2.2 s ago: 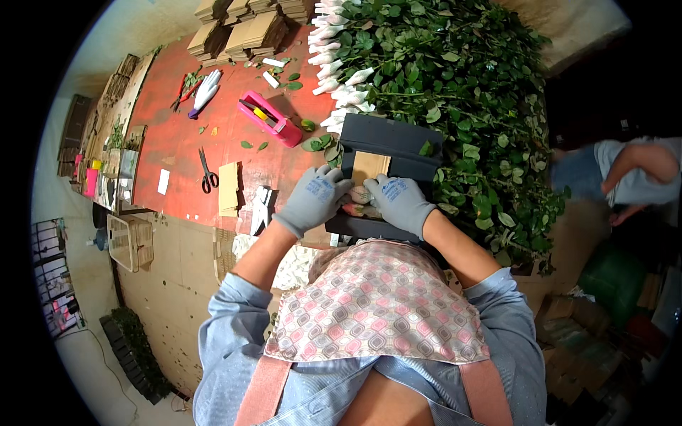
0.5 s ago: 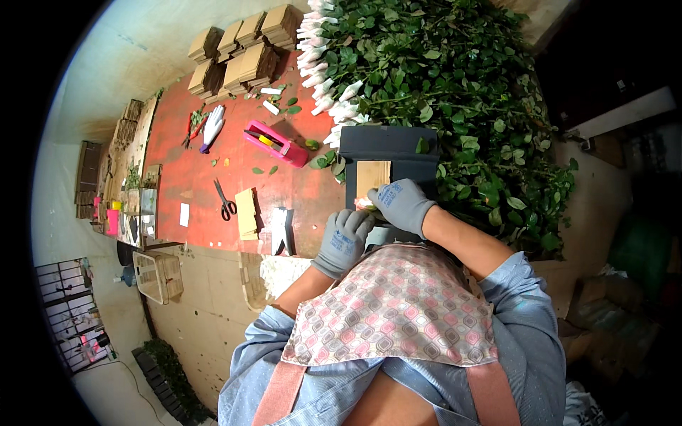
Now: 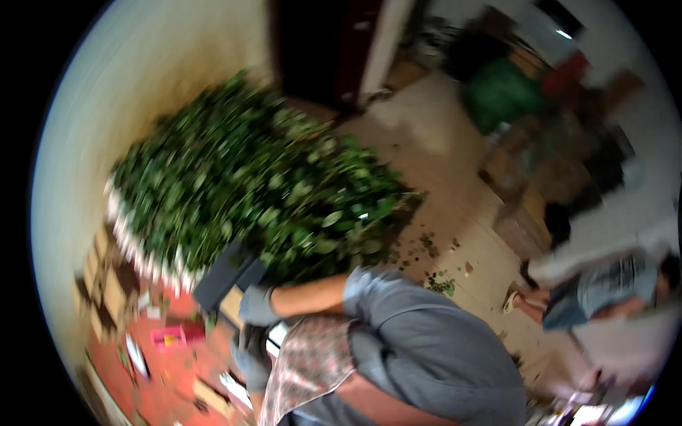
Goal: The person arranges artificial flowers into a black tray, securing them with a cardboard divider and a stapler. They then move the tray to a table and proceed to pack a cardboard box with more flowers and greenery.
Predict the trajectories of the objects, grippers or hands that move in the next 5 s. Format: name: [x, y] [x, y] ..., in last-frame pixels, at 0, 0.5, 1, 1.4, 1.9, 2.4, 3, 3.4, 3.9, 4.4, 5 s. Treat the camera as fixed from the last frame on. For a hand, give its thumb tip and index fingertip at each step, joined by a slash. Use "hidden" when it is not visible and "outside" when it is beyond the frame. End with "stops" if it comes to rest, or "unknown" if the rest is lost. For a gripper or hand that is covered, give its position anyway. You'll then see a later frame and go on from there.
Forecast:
left hand: [262, 339]/[260, 327] [278, 309]/[277, 298] [284, 295]/[283, 282] [280, 296]/[277, 283] [284, 336]/[281, 328] [284, 341]/[277, 329] [286, 345]/[278, 335] [282, 343]/[278, 333] [290, 342]/[282, 335] [292, 351]/[289, 344] [289, 347]/[283, 335]
right hand: [256, 319]/[257, 314] [291, 287]/[284, 266] [249, 307]/[244, 298] [256, 312]/[250, 303] [275, 321]/[271, 318] outside [186, 217]/[175, 210] [180, 219]/[179, 217] [169, 194]/[169, 194] [161, 186]/[156, 176] [184, 163]/[197, 161]

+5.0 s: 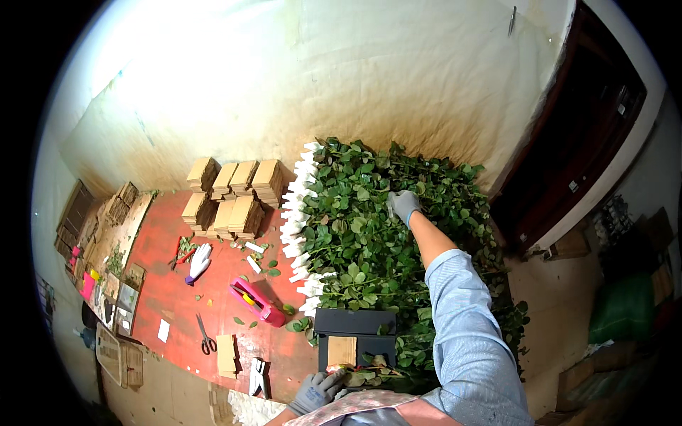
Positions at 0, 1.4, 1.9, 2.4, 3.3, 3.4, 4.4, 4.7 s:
pink rose with leafy stem: hidden hidden [346, 109] [364, 339] [342, 356] stops
white mesh bud sleeve: hidden hidden [305, 91] [315, 337] [339, 353] [337, 355] [333, 354] hidden
left hand: [337, 393]/[342, 383] [330, 409]/[342, 397] [336, 401]/[344, 391] [344, 392]/[346, 382] [343, 389]/[350, 377] [341, 389]/[349, 377] [314, 356]/[314, 351] [258, 359]/[257, 358]
right hand: [388, 193]/[397, 201] [368, 160]/[368, 154] [387, 132]/[381, 124] [427, 330]/[416, 322] [355, 356]/[351, 346] [355, 357]/[351, 349] [357, 353]/[349, 344] [360, 353]/[353, 345]

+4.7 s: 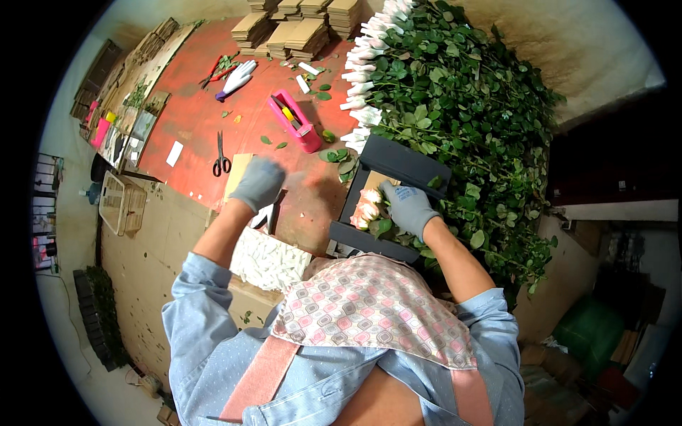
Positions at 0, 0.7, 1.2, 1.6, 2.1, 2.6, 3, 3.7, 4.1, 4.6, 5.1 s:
pink rose with leafy stem: hidden hidden hidden hidden hidden [452, 17] [571, 1] [411, 198] [416, 192] [385, 185] [382, 185]
white mesh bud sleeve: hidden hidden hidden hidden hidden hidden hidden [361, 190] [375, 182] stops
left hand: [277, 183]/[275, 182] [354, 235]/[372, 216] [361, 233]/[379, 213] [361, 237]/[374, 214] [351, 246]/[366, 233] [342, 251]/[360, 239] [353, 238]/[368, 220] [358, 232]/[375, 215] [360, 230]/[380, 210] [364, 238]/[380, 215] [368, 226]/[382, 197]
right hand: [393, 204]/[389, 192] [384, 202]/[385, 196] [387, 205]/[385, 201] [409, 143]/[406, 132] [457, 16]/[456, 16] [459, 23]/[460, 20] [580, 25]/[580, 14] [457, 213]/[455, 205] [454, 214]/[455, 196] [401, 189]/[403, 178] [397, 196]/[393, 186]

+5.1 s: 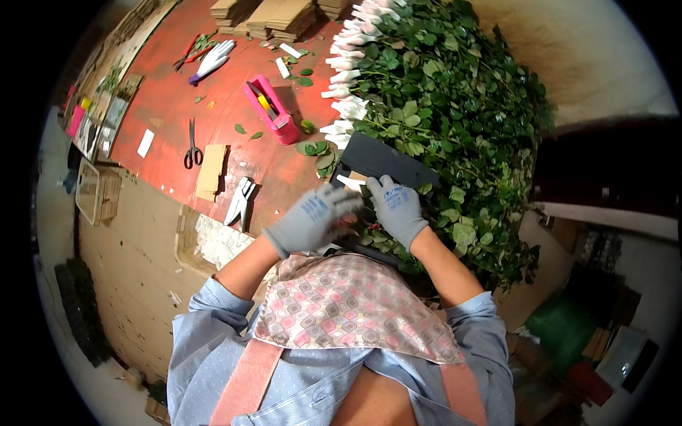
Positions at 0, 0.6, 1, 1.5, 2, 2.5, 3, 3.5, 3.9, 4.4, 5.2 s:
white mesh bud sleeve: [352, 183] [352, 182] [301, 165] [288, 219] stops
left hand: [346, 232]/[362, 202] [335, 179]/[334, 174] [293, 182]/[287, 169] [347, 227]/[357, 213] [314, 215]/[314, 205] [326, 211]/[341, 179] [345, 212]/[352, 197] [352, 235]/[361, 220] [358, 227]/[364, 206] [353, 230]/[359, 211] [338, 231]/[348, 213]
right hand: [378, 197]/[375, 187] [379, 192]/[377, 180] [383, 193]/[378, 180] [375, 197]/[377, 182] [361, 221]/[365, 199] [363, 222]/[363, 197] [365, 220]/[362, 196] [372, 200]/[370, 181] [371, 199]/[368, 189] [460, 34]/[458, 30] [475, 7]/[473, 3]

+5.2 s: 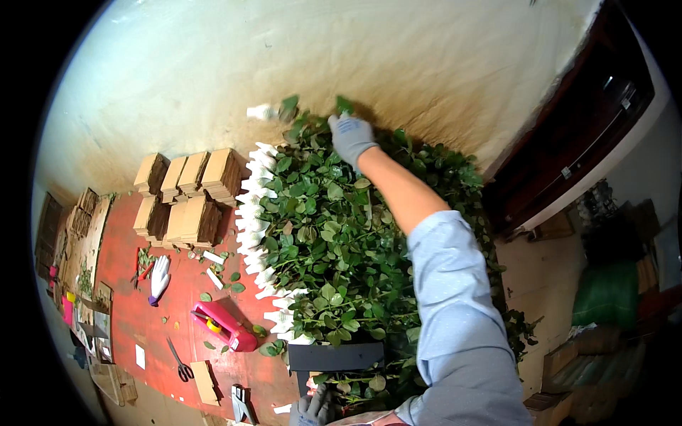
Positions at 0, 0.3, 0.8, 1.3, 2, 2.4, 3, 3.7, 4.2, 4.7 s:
pink rose with leafy stem: [318, 117] [426, 27] [354, 244] [366, 366] [324, 371] [324, 367] [324, 363] [319, 365] [321, 370] [382, 391]
white mesh bud sleeve: [262, 112] [265, 149] [280, 241] [325, 354] [322, 355] [324, 355] [321, 358] [280, 376] stops
left hand: [327, 408]/[326, 393] [332, 406]/[330, 393] [330, 399]/[327, 386] [340, 398]/[334, 387] [339, 398]/[332, 387] [309, 378]/[305, 370] [303, 377]/[299, 374] [329, 374]/[311, 363] [335, 371]/[319, 362] [338, 372]/[321, 365]
right hand: [337, 127]/[335, 122] [449, 47]/[439, 23] [410, 249]/[393, 239] [414, 369]/[409, 359] [345, 370]/[333, 358] [344, 365]/[329, 353] [342, 357]/[333, 349] [338, 364]/[328, 350] [341, 364]/[327, 355] [384, 385]/[381, 382]

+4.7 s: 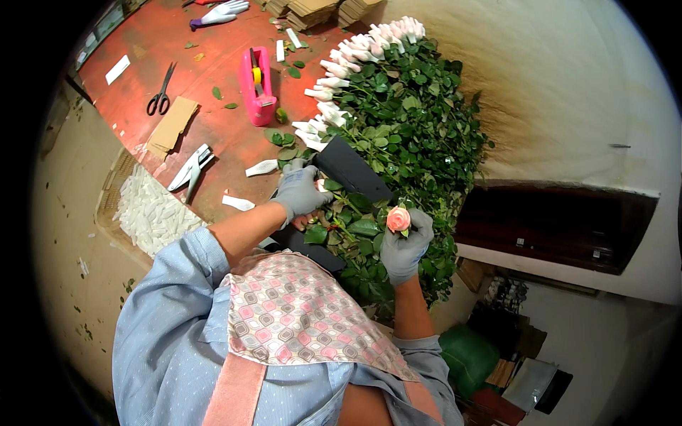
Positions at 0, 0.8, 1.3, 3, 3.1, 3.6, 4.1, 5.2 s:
pink rose with leafy stem: [399, 220] [376, 216] [330, 183] [323, 177] [323, 176] [328, 179] stops
white mesh bud sleeve: [238, 202] [238, 202] [238, 202] [238, 202] [238, 202] [238, 202] [250, 209] hidden
left hand: [328, 197]/[314, 182] [327, 197]/[314, 180] [326, 195]/[314, 181] [300, 228]/[314, 218] [297, 225]/[307, 218] [299, 216]/[299, 213] [263, 215]/[266, 206] [275, 218]/[279, 207]
right hand: [388, 223]/[400, 214] [369, 219]/[385, 209] [339, 199]/[343, 177] [323, 198]/[334, 174] [324, 201]/[334, 176] [309, 222]/[319, 213] [311, 227]/[314, 218] [308, 224]/[313, 212]

